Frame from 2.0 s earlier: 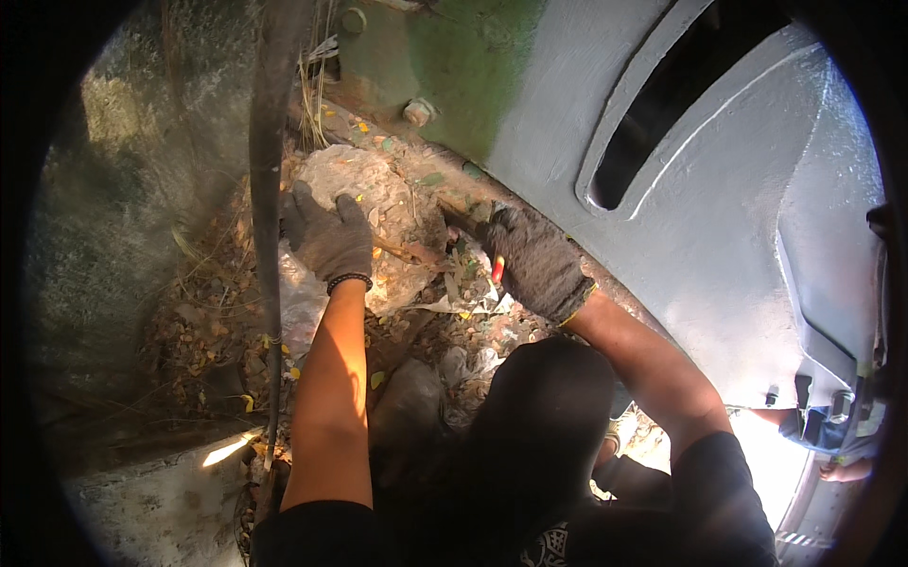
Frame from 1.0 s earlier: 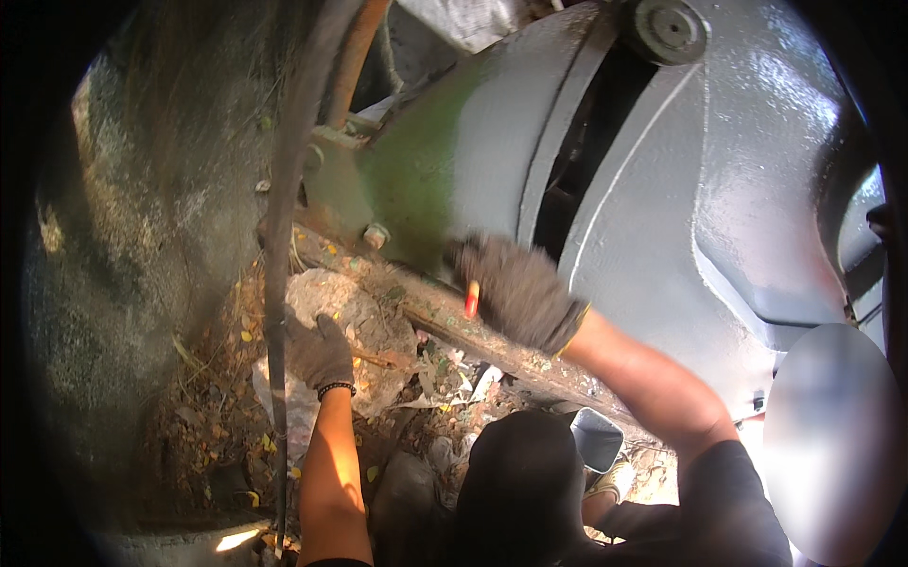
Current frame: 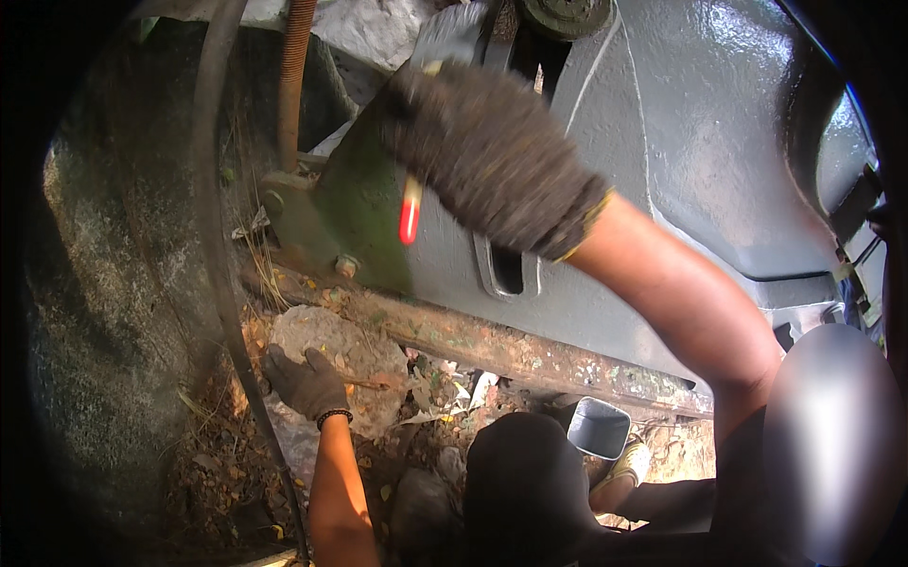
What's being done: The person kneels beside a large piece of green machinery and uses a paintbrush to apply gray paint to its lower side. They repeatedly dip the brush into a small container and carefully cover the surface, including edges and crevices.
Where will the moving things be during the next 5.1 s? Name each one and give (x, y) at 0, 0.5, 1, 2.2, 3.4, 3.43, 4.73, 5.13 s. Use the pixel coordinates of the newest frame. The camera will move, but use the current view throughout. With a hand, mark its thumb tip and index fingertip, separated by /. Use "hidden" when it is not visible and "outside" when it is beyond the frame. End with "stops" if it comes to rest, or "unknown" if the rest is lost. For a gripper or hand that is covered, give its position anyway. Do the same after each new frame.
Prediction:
paintbrush with red-tipped wooden handle: (424, 120) (384, 208) (414, 286) (369, 87) (351, 218) (348, 191) (461, 245) (462, 323)
right hand: (416, 170)/(401, 154) (395, 236)/(367, 207) (411, 305)/(398, 286) (382, 113)/(340, 89) (370, 241)/(349, 223) (368, 220)/(342, 203) (464, 279)/(442, 258) (470, 335)/(444, 314)

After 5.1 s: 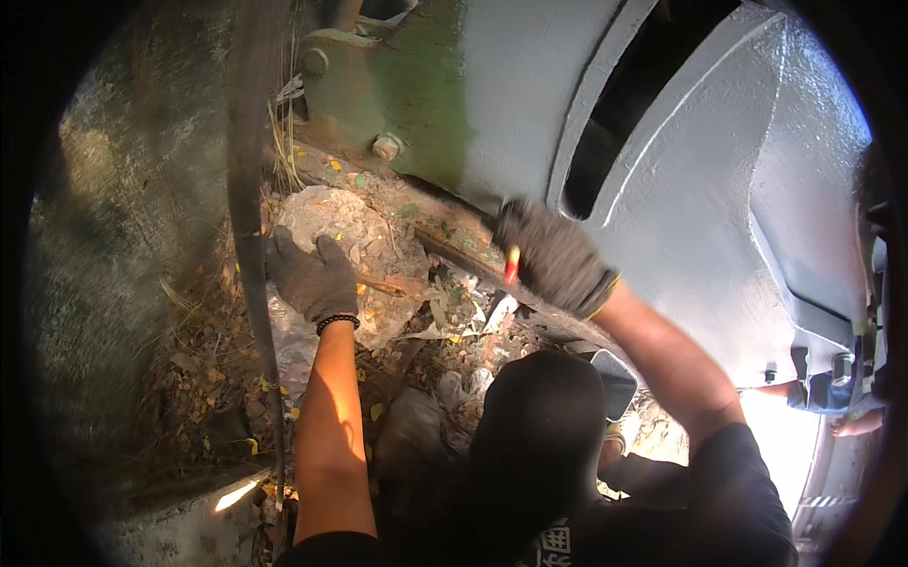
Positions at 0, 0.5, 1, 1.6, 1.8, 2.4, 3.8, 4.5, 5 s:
paintbrush with red-tipped wooden handle: (509, 235) (518, 136) (492, 226) (467, 207) (447, 240) (453, 158) (718, 326) (705, 415) (702, 428)
left hand: (321, 240)/(280, 229) (328, 232)/(283, 221) (325, 235)/(280, 225) (326, 233)/(279, 224) (327, 234)/(287, 226) (325, 234)/(283, 227) (317, 236)/(275, 229) (297, 238)/(279, 227) (724, 444)/(731, 412)
right hand: (514, 252)/(490, 221) (501, 162)/(492, 136) (493, 233)/(472, 214) (464, 229)/(455, 210) (438, 259)/(424, 231) (440, 183)/(437, 168) (710, 337)/(705, 308) (706, 422)/(703, 405) (692, 438)/(697, 420)

